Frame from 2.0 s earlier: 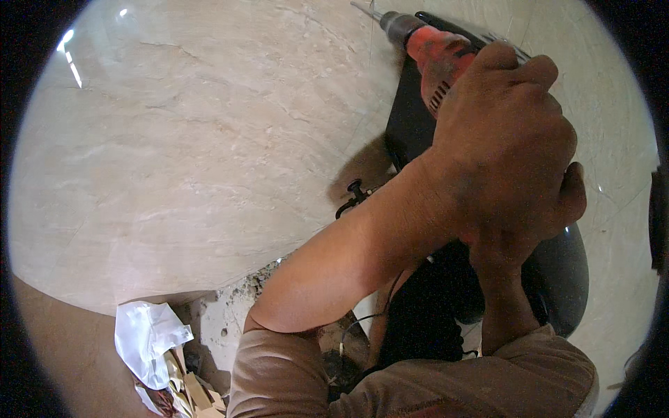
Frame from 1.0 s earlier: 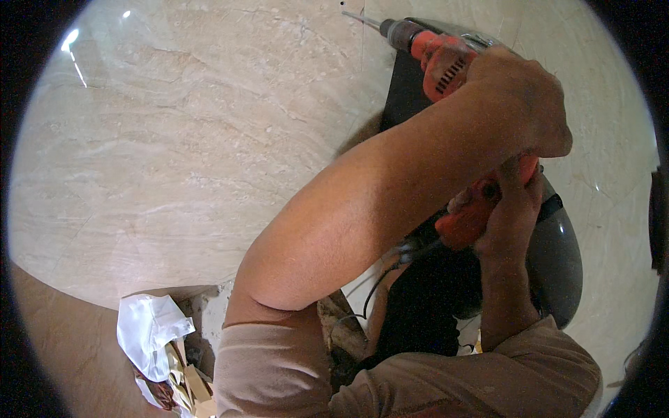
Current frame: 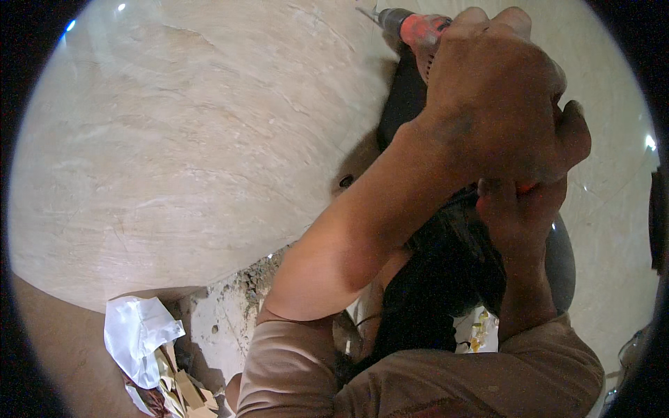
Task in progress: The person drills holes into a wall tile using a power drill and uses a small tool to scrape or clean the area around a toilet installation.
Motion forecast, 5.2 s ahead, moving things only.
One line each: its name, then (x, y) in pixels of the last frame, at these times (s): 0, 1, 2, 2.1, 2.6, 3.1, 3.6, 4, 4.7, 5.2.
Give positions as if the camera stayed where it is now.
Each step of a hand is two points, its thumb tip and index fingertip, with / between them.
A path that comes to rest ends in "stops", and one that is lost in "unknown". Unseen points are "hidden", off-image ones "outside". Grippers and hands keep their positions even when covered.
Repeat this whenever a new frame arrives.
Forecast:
orange-red corded power drill: (426, 44) (436, 47) (433, 40) (433, 40) (442, 45) (439, 44) (434, 41) (428, 42) (446, 50) (434, 41)
left hand: (556, 77)/(521, 78) (560, 105)/(532, 75) (555, 93)/(524, 61) (556, 104)/(526, 72) (559, 107)/(530, 76) (561, 107)/(533, 74) (555, 94)/(524, 62) (552, 93)/(523, 59) (565, 120)/(540, 83) (559, 99)/(530, 66)
right hand: (494, 163)/(511, 128) (502, 141)/(513, 125) (488, 130)/(522, 94) (486, 135)/(521, 99) (499, 134)/(513, 118) (495, 133)/(521, 110) (496, 130)/(509, 110) (495, 128)/(508, 109) (507, 134)/(523, 119) (500, 134)/(512, 114)

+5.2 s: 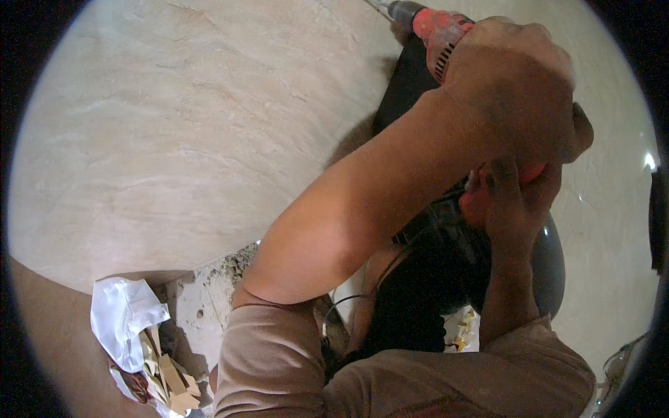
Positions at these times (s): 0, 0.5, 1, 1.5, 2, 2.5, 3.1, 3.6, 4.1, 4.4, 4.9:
orange-red corded power drill: (443, 46) (446, 49) (456, 58) (463, 55) (465, 46) (473, 43) (440, 49) (465, 66) (462, 62) (462, 69) (453, 62)
left hand: (565, 118)/(540, 81) (564, 118)/(539, 83) (567, 128)/(543, 97) (574, 116)/(550, 92) (587, 100)/(562, 84) (590, 92)/(567, 91) (541, 138)/(519, 116) (552, 150)/(534, 128) (556, 139)/(537, 115) (556, 145)/(538, 118) (549, 149)/(536, 119)
right hand: (501, 146)/(515, 127) (506, 144)/(517, 127) (497, 152)/(513, 138) (523, 140)/(543, 131) (522, 140)/(531, 123) (548, 129)/(546, 123) (476, 157)/(484, 139) (495, 161)/(503, 150) (503, 158)/(511, 139) (504, 157)/(518, 141) (495, 158)/(503, 136)

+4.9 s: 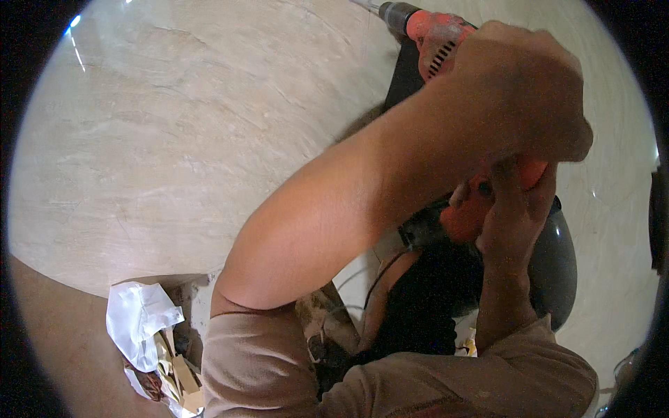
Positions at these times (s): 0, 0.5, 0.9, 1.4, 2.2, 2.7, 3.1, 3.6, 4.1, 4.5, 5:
orange-red corded power drill: (439, 48) (449, 49) (444, 62) (450, 61) (452, 55) (450, 49) (513, 146) (497, 106) (499, 100) (517, 112) (504, 100)
left hand: (552, 135)/(537, 103) (563, 137)/(546, 105) (557, 143)/(540, 112) (559, 135)/(541, 106) (564, 123)/(541, 97) (560, 129)/(533, 110) (545, 163)/(535, 135) (340, 251)/(339, 252) (473, 62)/(494, 92) (478, 75)/(515, 89) (528, 98)/(544, 124)
right hand: (491, 149)/(502, 125) (500, 147)/(518, 130) (484, 168)/(506, 149) (498, 153)/(515, 134) (507, 141)/(529, 127) (509, 141)/(528, 124) (468, 182)/(507, 147) (477, 155)/(504, 134) (487, 149)/(518, 126) (502, 182)/(544, 136) (507, 178)/(549, 144)

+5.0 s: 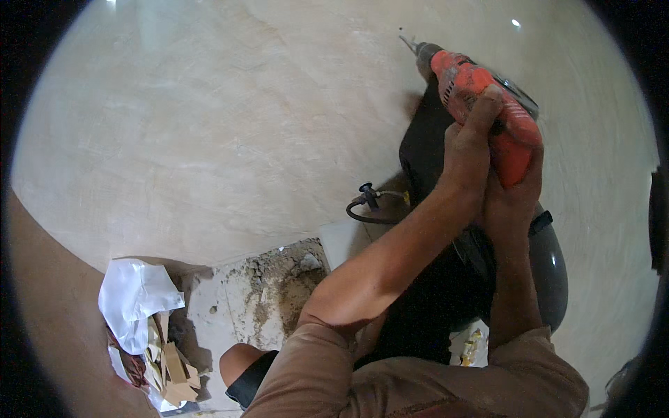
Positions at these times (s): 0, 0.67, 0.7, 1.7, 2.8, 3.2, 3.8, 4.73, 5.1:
orange-red corded power drill: (477, 96) (504, 98) (505, 98) (499, 99) (437, 89) (484, 96) (489, 103) (486, 93) (486, 97)
left hand: (487, 89)/(505, 109) (525, 95)/(521, 106) (525, 94)/(521, 105) (518, 92)/(521, 110) (443, 69)/(479, 83) (507, 90)/(516, 106) (509, 95)/(512, 109) (500, 85)/(509, 108) (500, 88)/(509, 111)
right hand: (485, 151)/(513, 126) (510, 138)/(516, 120) (510, 137)/(516, 120) (497, 137)/(516, 121) (470, 136)/(495, 99) (495, 141)/(518, 119) (488, 143)/(509, 128) (494, 139)/(517, 119) (492, 141)/(513, 123)

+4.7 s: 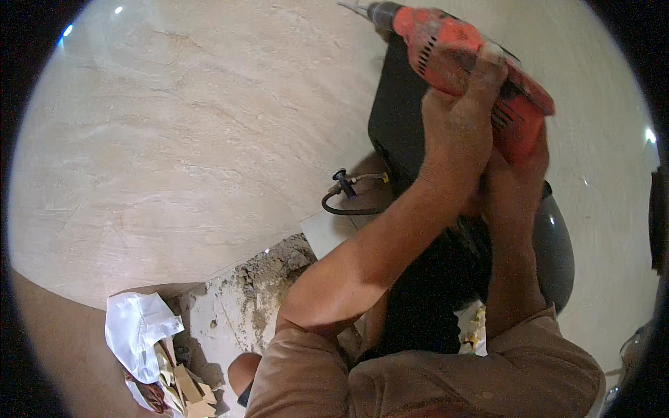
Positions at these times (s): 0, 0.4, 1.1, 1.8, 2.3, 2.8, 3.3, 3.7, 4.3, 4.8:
orange-red corded power drill: (466, 65) (468, 71) (466, 76) (496, 105) (339, 266) (308, 305) (264, 307) (246, 302) (247, 314) (247, 314)
left hand: (486, 53)/(500, 82) (485, 57)/(499, 86) (481, 55)/(492, 77) (454, 100)/(453, 129) (132, 338)/(125, 322) outside/(121, 410) (127, 411)/(122, 402) (130, 415)/(123, 406) (136, 401)/(133, 391) (145, 403)/(145, 396)
right hand: (481, 122)/(510, 93) (479, 125)/(505, 99) (478, 120)/(511, 83) (463, 149)/(489, 117) (358, 266)/(348, 257) (322, 296)/(321, 301) (275, 296)/(273, 303) (258, 295)/(256, 299) (281, 305)/(281, 290) (304, 298)/(304, 276)

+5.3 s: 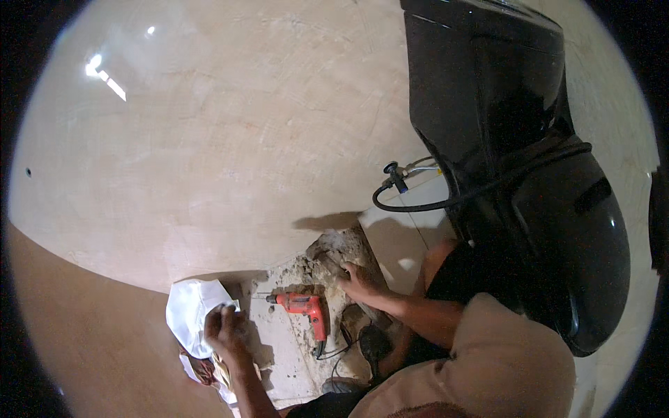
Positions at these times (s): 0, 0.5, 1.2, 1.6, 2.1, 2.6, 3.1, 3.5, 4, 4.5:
hatchet with wooden handle: (345, 278) (361, 271) (400, 102) (373, 24) (376, 25) (376, 28) (375, 35) (340, 230) (404, 258) (405, 240)
small metal nail: hidden (298, 0) outside hidden hidden hidden hidden (259, 121) (233, 252) (230, 333)
left hand: (225, 310)/(224, 308) (307, 5)/(302, 1) outside outside outside outside outside (272, 120)/(271, 125) (211, 337)/(214, 326) (225, 339)/(220, 330)
right hand: (336, 278)/(343, 270) (352, 279)/(358, 274) (382, 128)/(389, 113) (364, 50)/(378, 37) (366, 50)/(377, 38) (373, 52)/(383, 41) (368, 62)/(378, 51) (342, 246)/(346, 247) (386, 261)/(404, 250) (393, 240)/(408, 234)

